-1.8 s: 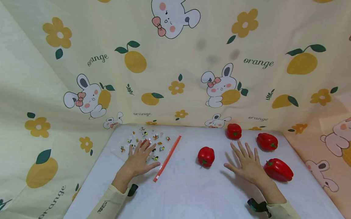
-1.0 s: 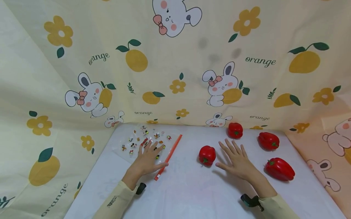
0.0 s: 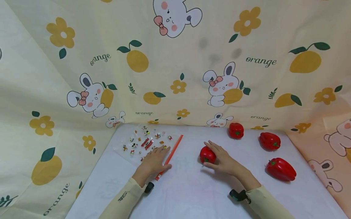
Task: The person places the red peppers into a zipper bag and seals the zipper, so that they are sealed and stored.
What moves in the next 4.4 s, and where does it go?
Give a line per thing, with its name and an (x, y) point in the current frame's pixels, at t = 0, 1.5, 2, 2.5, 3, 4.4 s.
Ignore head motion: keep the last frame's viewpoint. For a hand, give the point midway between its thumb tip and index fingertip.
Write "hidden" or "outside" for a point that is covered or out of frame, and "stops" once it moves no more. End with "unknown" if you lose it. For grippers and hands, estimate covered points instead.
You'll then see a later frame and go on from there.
clear printed zipper bag: (149, 148) (152, 147) (155, 148) (155, 148) stops
red bell pepper: (207, 156) (208, 159) (201, 152) (193, 147) (189, 148) (185, 153)
right hand: (208, 154) (216, 160) (209, 155) (201, 150) (197, 151) (195, 152)

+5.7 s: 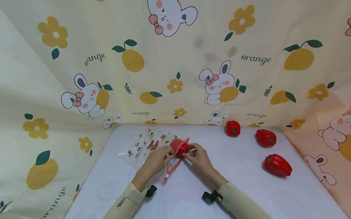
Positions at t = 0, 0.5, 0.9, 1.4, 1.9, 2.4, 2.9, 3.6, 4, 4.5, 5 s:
right hand: (188, 151) (188, 150) (188, 148) (187, 148) (186, 149) (194, 148) (215, 139) (237, 127) (238, 127) (238, 129) (234, 129)

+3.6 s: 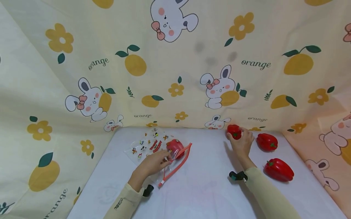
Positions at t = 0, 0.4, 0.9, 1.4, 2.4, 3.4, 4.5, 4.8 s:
red bell pepper: (175, 148) (175, 149) (175, 149) (176, 149) (175, 149) (176, 148) (168, 145) (165, 144)
red bell pepper: (234, 132) (234, 132) (234, 131) (231, 133) (211, 143) (193, 161) (183, 154) (181, 152)
right hand: (238, 131) (238, 130) (239, 132) (235, 132) (217, 144) (201, 162) (191, 155) (189, 153)

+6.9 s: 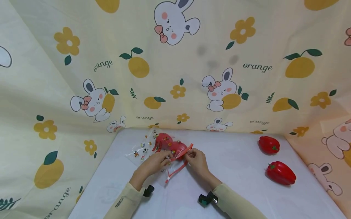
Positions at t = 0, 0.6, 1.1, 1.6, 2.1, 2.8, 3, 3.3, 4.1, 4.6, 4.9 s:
large red bell pepper: (281, 173) (281, 173) (281, 173) (281, 173) (281, 173) (281, 173) (281, 173) (281, 173) (281, 173) (275, 167) (261, 164)
right hand: (189, 155) (188, 155) (197, 155) (217, 154) (240, 154) (269, 159) (274, 161) (279, 163) (285, 173) (280, 168) (267, 165)

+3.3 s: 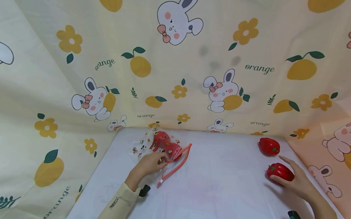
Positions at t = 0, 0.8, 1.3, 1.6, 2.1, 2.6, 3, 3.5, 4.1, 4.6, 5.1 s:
large red bell pepper: (281, 174) (282, 175) (275, 169) (262, 166) (239, 162) (213, 163) (199, 167) (188, 165) (181, 165) (179, 163) (176, 161)
right hand: (279, 164) (285, 174) (280, 170) (267, 167) (244, 163) (219, 165) (205, 168) (194, 166) (186, 164) stops

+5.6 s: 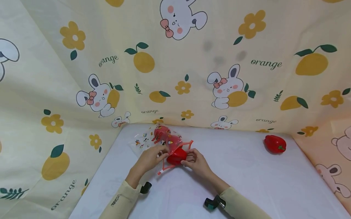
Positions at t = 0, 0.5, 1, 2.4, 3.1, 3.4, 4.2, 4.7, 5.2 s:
right hand: (186, 157) (185, 156) (183, 155) (197, 151) (240, 144) (257, 142) (281, 140) (284, 144) (284, 146)

